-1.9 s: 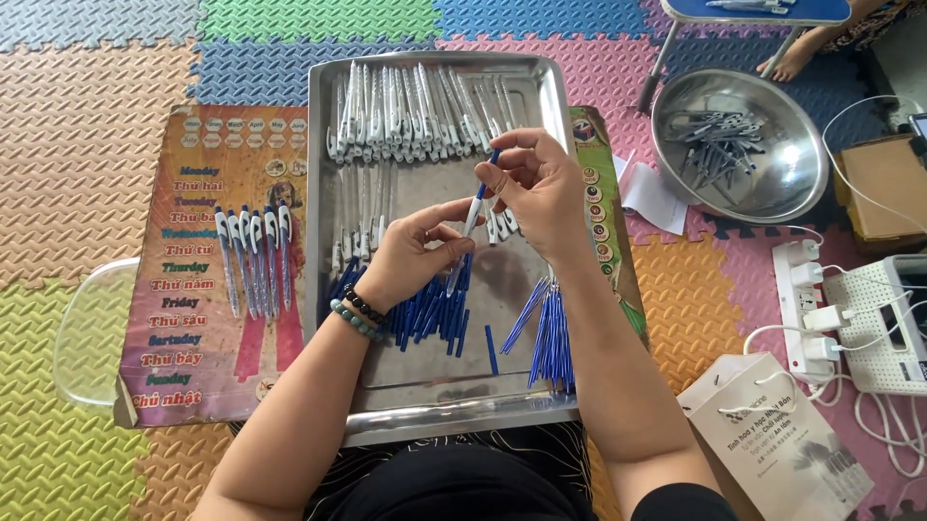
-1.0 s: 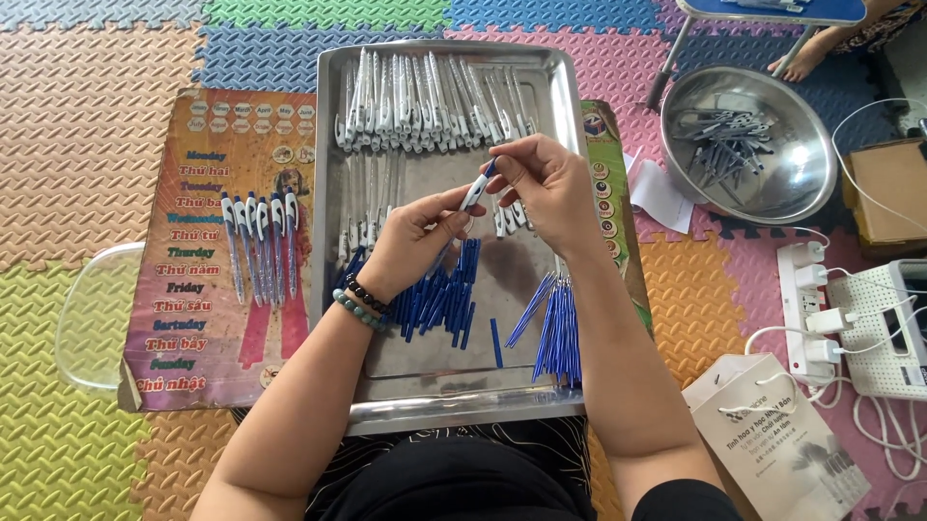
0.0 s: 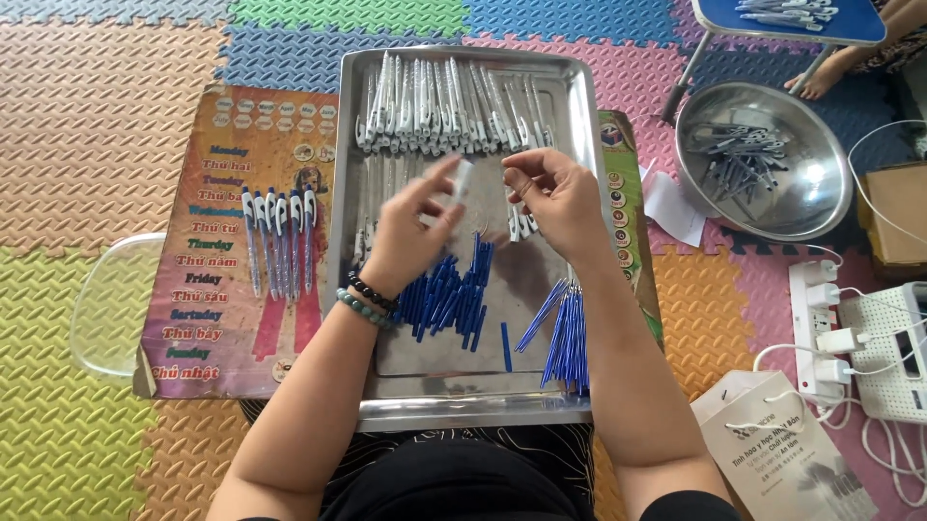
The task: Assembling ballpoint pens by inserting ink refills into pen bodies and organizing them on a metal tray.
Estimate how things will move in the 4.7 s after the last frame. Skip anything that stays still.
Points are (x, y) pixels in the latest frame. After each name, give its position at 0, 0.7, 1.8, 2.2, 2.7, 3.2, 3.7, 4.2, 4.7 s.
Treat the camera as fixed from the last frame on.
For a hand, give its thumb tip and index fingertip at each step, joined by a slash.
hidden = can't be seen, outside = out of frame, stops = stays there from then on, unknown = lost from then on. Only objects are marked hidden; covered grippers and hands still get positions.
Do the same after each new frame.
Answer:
clear pen barrel with white clip: (453, 192) hidden (296, 242) stops
clear pen barrel with white clip: hidden hidden hidden hidden (428, 164) (424, 176) (476, 206) stops
small metal spring: hidden hidden hidden hidden hidden (556, 151) (498, 175) (492, 183) hidden
left hand: (459, 207)/(453, 154) (314, 208)/(306, 185) (413, 208)/(408, 198) (426, 219)/(404, 215) (415, 179)/(410, 149) (435, 177)/(417, 165) (484, 213)/(482, 190) (485, 211)/(484, 189) (479, 206)/(477, 189)
right hand: (506, 169)/(509, 166) (563, 210)/(552, 203) (555, 182)/(546, 171) (520, 182)/(519, 171) (515, 155)/(519, 143) (551, 139)/(558, 132) (498, 175)/(511, 163) (490, 192)/(500, 184) (544, 323)/(531, 315)

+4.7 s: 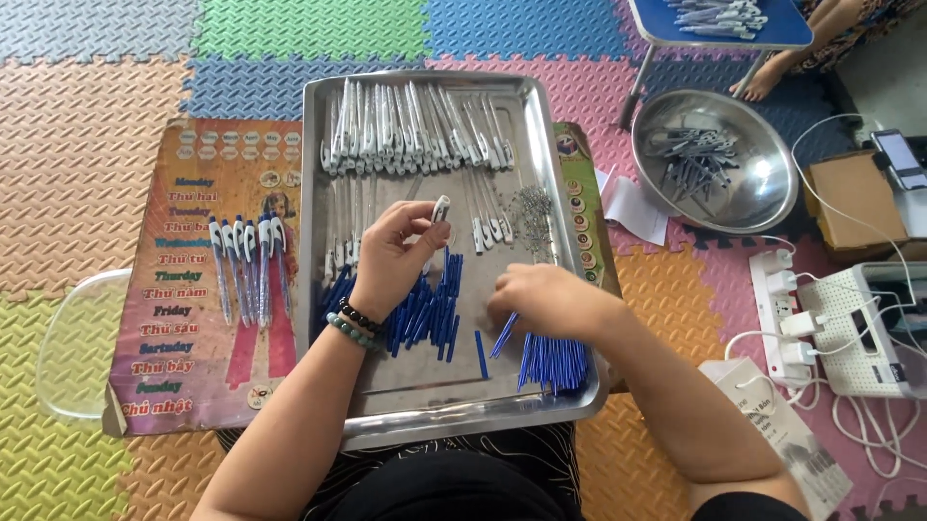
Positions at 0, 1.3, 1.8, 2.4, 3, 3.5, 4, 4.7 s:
thin blue ink refill: (508, 327) (517, 349) (515, 147) (491, 159) (433, 247) hidden hidden hidden
short blue pen plunger: (481, 355) (481, 355) (481, 355) (481, 355) (481, 355) (481, 355) (476, 178) (465, 177)
left hand: (444, 225)/(441, 208) (426, 217)/(428, 193) (450, 242)/(447, 204) (451, 249)/(456, 209) (437, 230)/(438, 200) (427, 222)/(425, 189) (440, 230)/(436, 195) (448, 242)/(451, 205)
right hand: (518, 332)/(505, 325) (512, 359)/(516, 349) (504, 152)/(529, 104) (491, 156)/(527, 106) (444, 201)/(437, 192) (471, 324)/(469, 317) (468, 180)/(471, 136) (463, 171)/(473, 151)

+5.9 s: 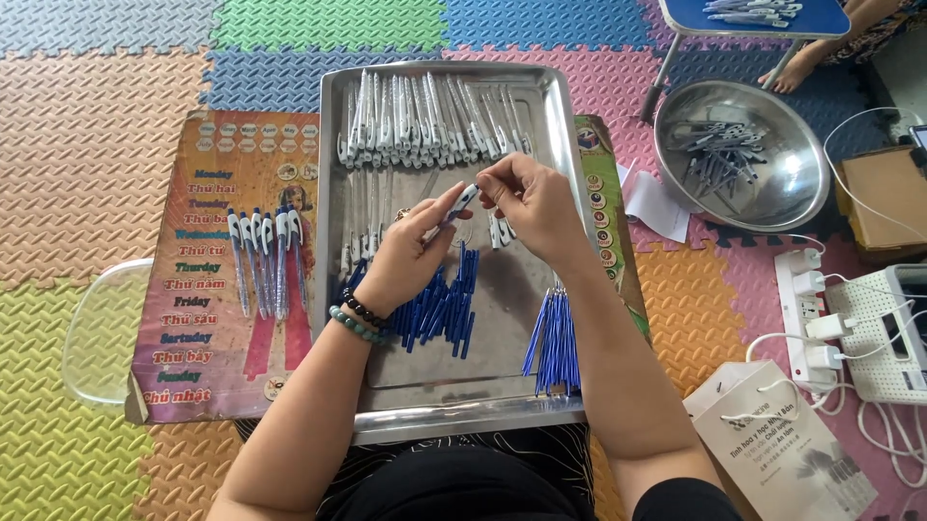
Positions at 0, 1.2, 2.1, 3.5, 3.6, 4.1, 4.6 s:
clear pen barrel with white clip: (450, 213) (458, 216) (319, 192) hidden hidden hidden hidden
clear pen barrel with white clip: (424, 194) (424, 194) (424, 194) (404, 186) (422, 201) (476, 235) (480, 236)
small metal spring: hidden hidden hidden (549, 220) (539, 216) (489, 210) (483, 218)
left hand: (451, 229)/(464, 183) (451, 235)/(468, 192) (320, 207)/(312, 183) (423, 189)/(398, 174) (430, 196)/(407, 174) (486, 244)/(480, 214) (485, 245)/(483, 216)
right hand: (481, 177)/(482, 184) (486, 186)/(486, 197) (499, 176)/(495, 163) (562, 236)/(549, 225) (545, 231)/(534, 214) (488, 215)/(497, 205) (498, 229)/(489, 221)

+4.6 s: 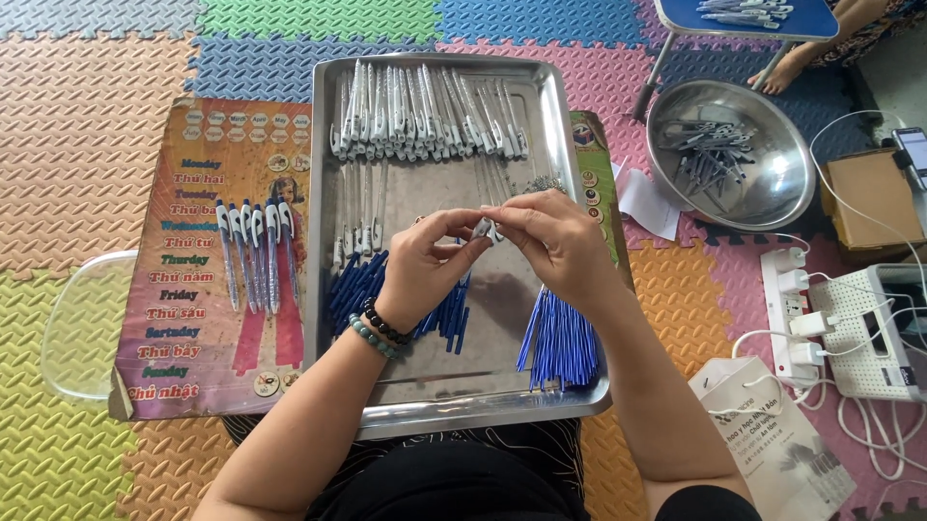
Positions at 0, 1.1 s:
left hand: (484, 240)/(482, 211) (467, 223)/(465, 193)
right hand: (498, 224)/(490, 217) (516, 353)/(517, 351)

